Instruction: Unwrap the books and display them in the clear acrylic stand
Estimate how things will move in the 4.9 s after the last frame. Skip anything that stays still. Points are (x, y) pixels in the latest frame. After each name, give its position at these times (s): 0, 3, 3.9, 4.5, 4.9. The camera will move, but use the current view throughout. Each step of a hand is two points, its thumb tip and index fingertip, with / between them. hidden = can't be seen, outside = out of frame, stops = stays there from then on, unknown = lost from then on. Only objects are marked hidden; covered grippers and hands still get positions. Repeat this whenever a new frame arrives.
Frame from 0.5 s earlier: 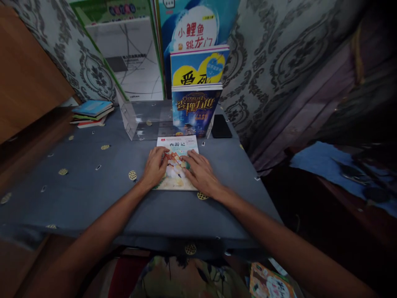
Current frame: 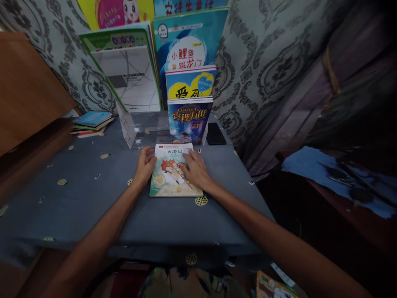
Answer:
Journey to the West (西游记) picture book: (175, 170) (176, 155) (179, 150) (164, 175) (161, 179)
left hand: (157, 157)/(153, 148) (150, 124)/(162, 126) (167, 144)/(158, 134) (160, 147)/(155, 135) (175, 163)/(173, 152)
right hand: (180, 164)/(181, 155) (198, 140)/(192, 136) (194, 140)/(190, 133) (190, 141)/(174, 142) (185, 145)/(174, 150)

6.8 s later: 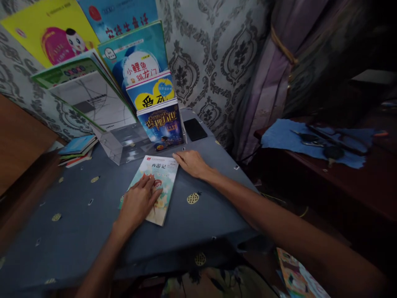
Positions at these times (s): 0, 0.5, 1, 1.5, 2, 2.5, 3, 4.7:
Journey to the West (西游记) picture book: (151, 187) (152, 183) (152, 183) (154, 184) (154, 187) (154, 187) (148, 163) (157, 168)
left hand: (160, 189)/(159, 181) (168, 216)/(169, 196) (165, 214)/(168, 198) (147, 194)/(151, 185) (136, 171)/(131, 166) (133, 175)/(130, 170) (122, 152)/(126, 146) (137, 182)/(145, 180)
right hand: (172, 155)/(175, 165) (166, 169)/(163, 162) (160, 194)/(155, 171) (162, 210)/(152, 178) (160, 203)/(155, 177) (164, 170)/(168, 151) (166, 136)/(162, 147) unknown

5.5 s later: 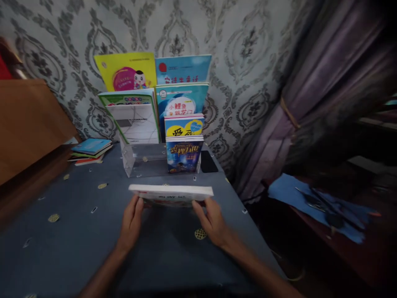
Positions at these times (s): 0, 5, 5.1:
Journey to the West (西游记) picture book: (171, 197) (136, 118) (136, 118)
left hand: (142, 196)/(148, 192) (113, 109)/(119, 121) (114, 111)/(119, 122)
right hand: (194, 201)/(191, 202) (154, 100)/(145, 83) (155, 100)/(145, 86)

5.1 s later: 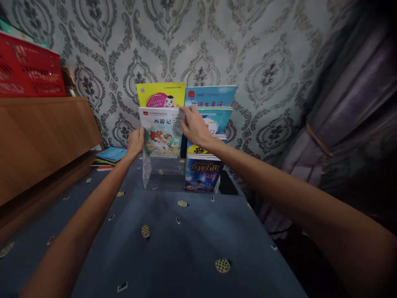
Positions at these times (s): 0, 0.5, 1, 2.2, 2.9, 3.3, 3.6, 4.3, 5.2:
left hand: (143, 126)/(144, 136) (148, 129)/(143, 115) (146, 128)/(141, 117) (143, 134)/(146, 135) (143, 134)/(146, 138) (144, 136)/(146, 139) (144, 138)/(147, 137) (139, 151)/(143, 147) (134, 172)/(138, 172)
right hand: (182, 120)/(175, 107) (184, 126)/(173, 115) (184, 127)/(173, 114) (169, 148)/(173, 140) (167, 150)/(174, 146) (169, 153)/(174, 145) (169, 160)/(174, 149) (135, 228)/(132, 215) unknown

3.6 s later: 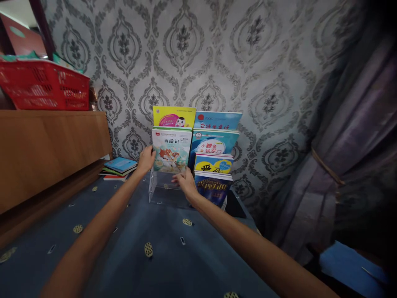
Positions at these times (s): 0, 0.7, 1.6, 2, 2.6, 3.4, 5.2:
left hand: (154, 152)/(156, 151) (147, 164)/(151, 160) (139, 184)/(143, 184) (140, 180)/(143, 180) (163, 130)/(167, 123) (164, 131)/(168, 127) (152, 166)/(155, 156)
right hand: (176, 175)/(181, 165) (137, 245)/(134, 230) unknown

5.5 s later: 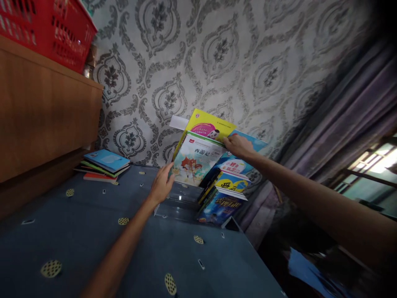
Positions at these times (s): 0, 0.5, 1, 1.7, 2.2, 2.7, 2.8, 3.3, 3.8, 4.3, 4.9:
left hand: (173, 174)/(175, 163) (173, 174)/(175, 164) (172, 174)/(175, 164) (172, 173)/(175, 165) (168, 171)/(171, 164) (171, 175)/(174, 165) (171, 176)/(174, 164) (173, 176)/(174, 165) (172, 176)/(175, 165) (171, 176)/(175, 166) (184, 152)/(181, 149)
right hand: (223, 139)/(224, 147) (222, 142)/(221, 148) (215, 136)/(210, 134) (187, 133)/(182, 133) (193, 138)/(185, 131) (199, 193)/(199, 180) (201, 189)/(204, 175) (200, 185)/(200, 176) (195, 186)/(195, 176) (193, 189)/(192, 179) (179, 229)/(175, 218)

